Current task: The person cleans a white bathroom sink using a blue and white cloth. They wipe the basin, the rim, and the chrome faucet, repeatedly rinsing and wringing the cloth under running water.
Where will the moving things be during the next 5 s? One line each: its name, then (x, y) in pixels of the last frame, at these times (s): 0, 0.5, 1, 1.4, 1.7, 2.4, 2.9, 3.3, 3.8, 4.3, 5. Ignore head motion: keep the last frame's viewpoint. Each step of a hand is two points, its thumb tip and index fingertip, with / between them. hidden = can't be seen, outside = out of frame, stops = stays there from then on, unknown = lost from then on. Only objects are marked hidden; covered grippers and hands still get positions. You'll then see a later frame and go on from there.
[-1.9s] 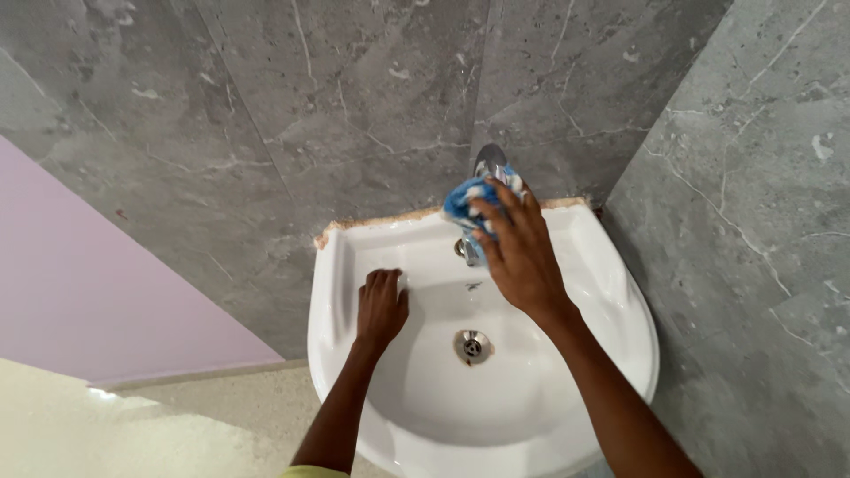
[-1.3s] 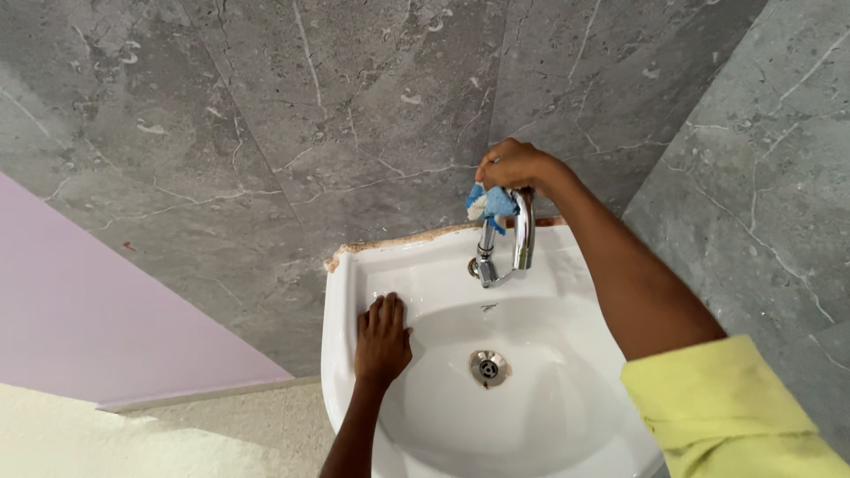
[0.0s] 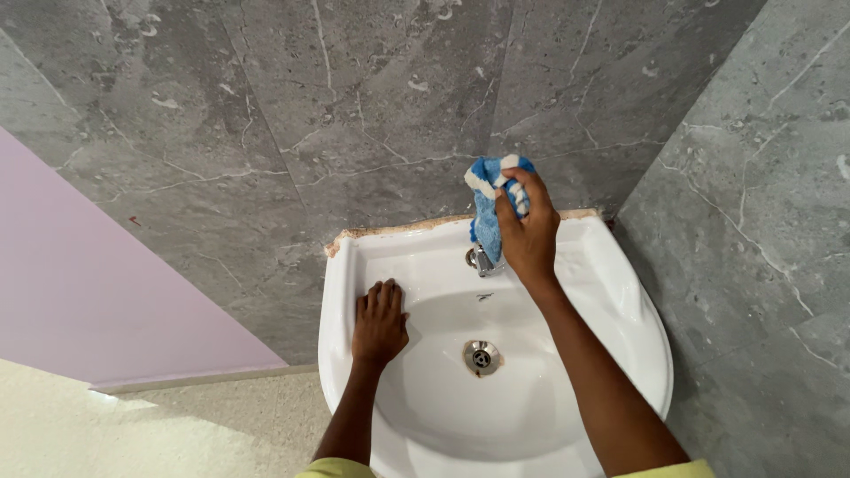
blue and white striped cloth: (491, 199) (504, 214) (515, 244) (479, 336) (460, 326) (410, 382) (409, 380) (389, 297) (385, 287) (377, 307) (380, 289)
left hand: (404, 314)/(396, 287) (403, 314)/(394, 286) (406, 327)/(399, 287) (475, 325)/(469, 296) (442, 308)/(440, 295) (447, 372)/(437, 311) (363, 348)/(366, 342) (368, 306)/(359, 275) (370, 279)/(349, 251) (364, 315)/(337, 287) (364, 296)/(337, 279)
right hand: (500, 194)/(506, 174) (508, 217)/(523, 193) (523, 253)/(539, 229) (476, 322)/(476, 304) (491, 333)/(488, 318) (446, 359)/(443, 319) (424, 339)/(424, 336) (387, 315)/(385, 286) (374, 300)/(377, 267) (374, 329)/(373, 297) (372, 306)/(371, 276)

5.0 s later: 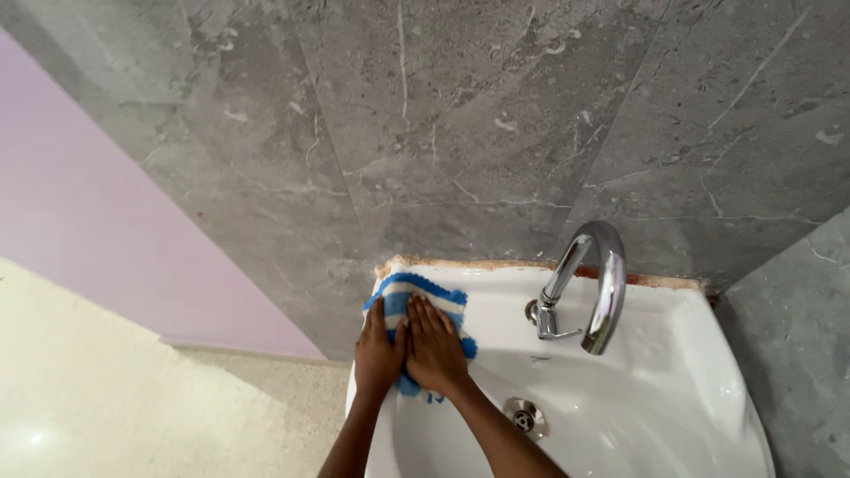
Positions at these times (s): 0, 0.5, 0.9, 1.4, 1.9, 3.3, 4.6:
blue and white striped cloth: (420, 319) (409, 358) (421, 328) (416, 333) (392, 372) (418, 322) (381, 424)
left hand: (402, 324)/(378, 298) (390, 366)/(359, 344) (404, 311)/(380, 288) (402, 319)/(377, 294) (382, 371)/(362, 344) (407, 308)/(383, 286) (373, 416)/(351, 379)
right hand: (408, 336)/(413, 301) (401, 386)/(402, 342) (407, 331)/(411, 299) (405, 343)/(412, 310) (379, 408)/(398, 362) (409, 334)/(415, 300) (374, 459)/(394, 410)

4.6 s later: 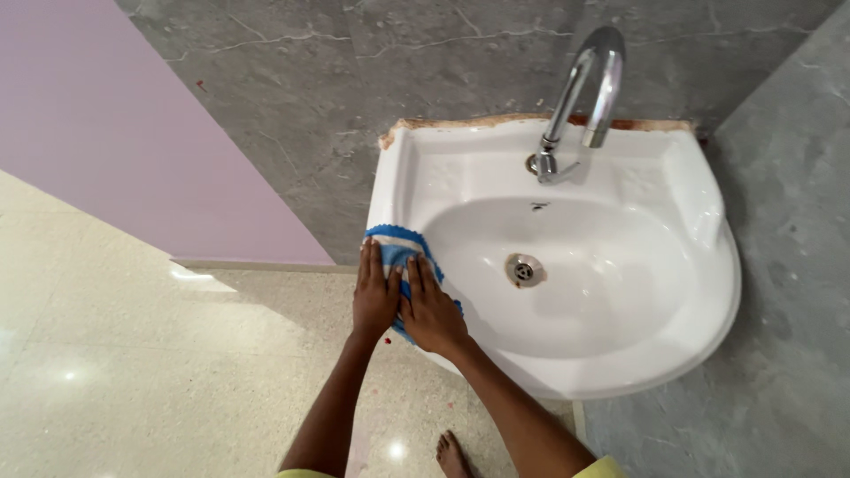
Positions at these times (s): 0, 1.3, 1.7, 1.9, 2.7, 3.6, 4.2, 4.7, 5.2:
blue and white striped cloth: (405, 272) (687, 313) (684, 236) (683, 216) (667, 207) (621, 192) (620, 207) (611, 228) (599, 194)
left hand: (398, 267)/(373, 239) (646, 323)/(629, 339) (677, 247)/(672, 215) (680, 215)/(669, 186) (647, 198)/(635, 168) (585, 219)/(582, 160) (573, 240)/(579, 177) (503, 248)/(516, 203) (459, 220)/(496, 177)
right hand: (403, 297)/(416, 260) (669, 315)/(672, 293) (678, 246)/(731, 214) (677, 216)/(722, 193) (674, 182)/(696, 148) (603, 225)/(634, 162) (613, 252)/(625, 185) (569, 225)/(594, 186) (564, 187)/(558, 171)

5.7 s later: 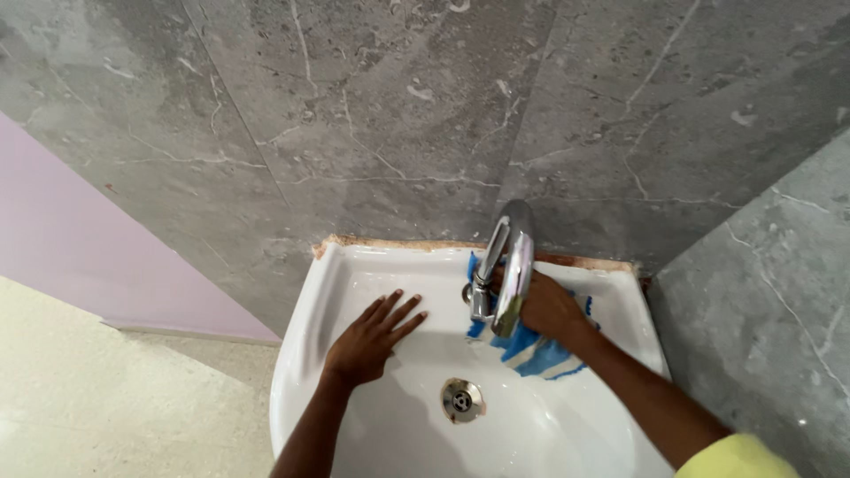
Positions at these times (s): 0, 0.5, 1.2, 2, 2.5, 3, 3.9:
blue and white striped cloth: (531, 335) (500, 358) (478, 387) (442, 296) (437, 303) (513, 345) (536, 336)
left hand: (382, 345)/(427, 309) (380, 342)/(424, 307) (382, 338)/(428, 304) (388, 342)/(415, 309) (387, 343)/(413, 305) (389, 340)/(415, 296) (390, 339)/(414, 294)
right hand: (508, 298)/(501, 289) (460, 379)/(455, 344) (459, 382)/(479, 376) (431, 312)/(447, 279) (439, 328)/(435, 300) (545, 371)/(542, 344) (557, 358)/(564, 332)

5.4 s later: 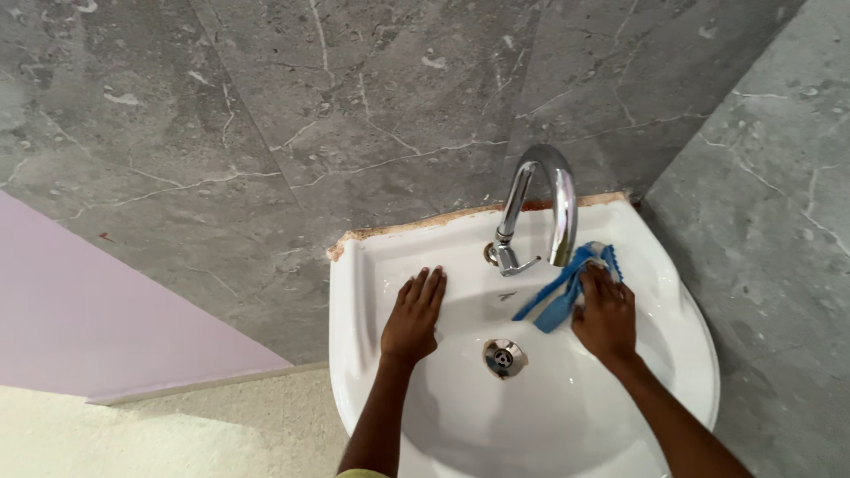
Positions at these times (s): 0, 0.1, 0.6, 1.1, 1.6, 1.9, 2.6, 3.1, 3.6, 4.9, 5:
blue and white striped cloth: (571, 283) (564, 286) (466, 281) (460, 296) (496, 316) (412, 327) (510, 311) (508, 317) (500, 335) (522, 314) (526, 314)
left hand: (422, 322)/(441, 274) (421, 324)/(442, 276) (419, 326)/(439, 277) (428, 325)/(431, 275) (421, 325)/(429, 276) (435, 306)/(429, 267) (417, 323)/(426, 273) (418, 323)/(427, 273) (416, 326)/(425, 275) (428, 341)/(423, 275) (448, 328)/(428, 270)
right hand: (583, 307)/(586, 272) (564, 310)/(572, 275) (460, 326)/(455, 286) (464, 321)/(451, 300) (506, 307)/(536, 266) (412, 335)/(398, 316) (524, 291)/(519, 279) (497, 281)/(507, 255) (491, 300)/(493, 254) (536, 280)/(527, 262) (538, 280)/(527, 264)

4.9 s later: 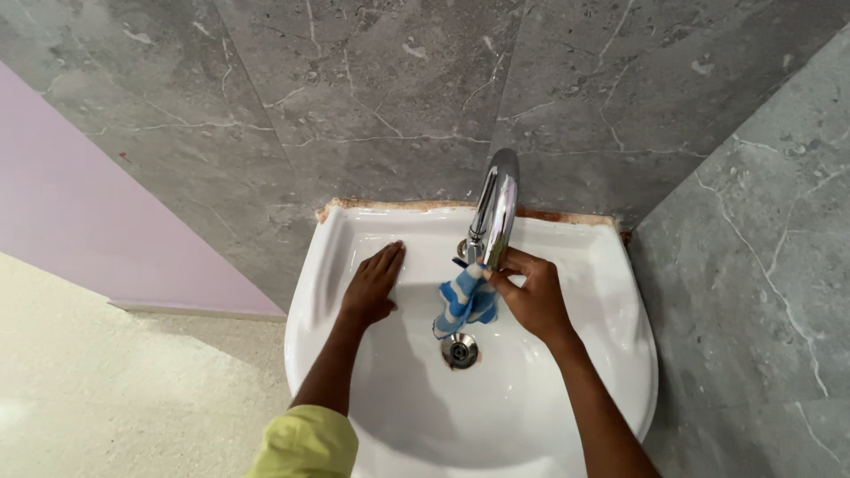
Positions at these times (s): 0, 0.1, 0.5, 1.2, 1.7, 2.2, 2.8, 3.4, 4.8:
blue and white striped cloth: (465, 300) (467, 300) (473, 288) (485, 284) (479, 293) (491, 295) (471, 304) (475, 295) (480, 285)
left hand: (393, 310)/(400, 249) (413, 303)/(404, 244) (488, 312)/(460, 264) (463, 286)/(469, 258) (455, 300)/(460, 267) (444, 283)/(463, 277) (449, 287)/(460, 290) (458, 278)/(459, 271) (480, 234)/(485, 248)
right hand: (485, 272)/(483, 253) (486, 272)/(481, 254) (497, 274)/(494, 254) (513, 307)/(529, 291) (522, 304)/(488, 293) (511, 293)/(524, 273) (507, 298)/(500, 287) (495, 286)/(485, 285) (477, 301)/(475, 290)

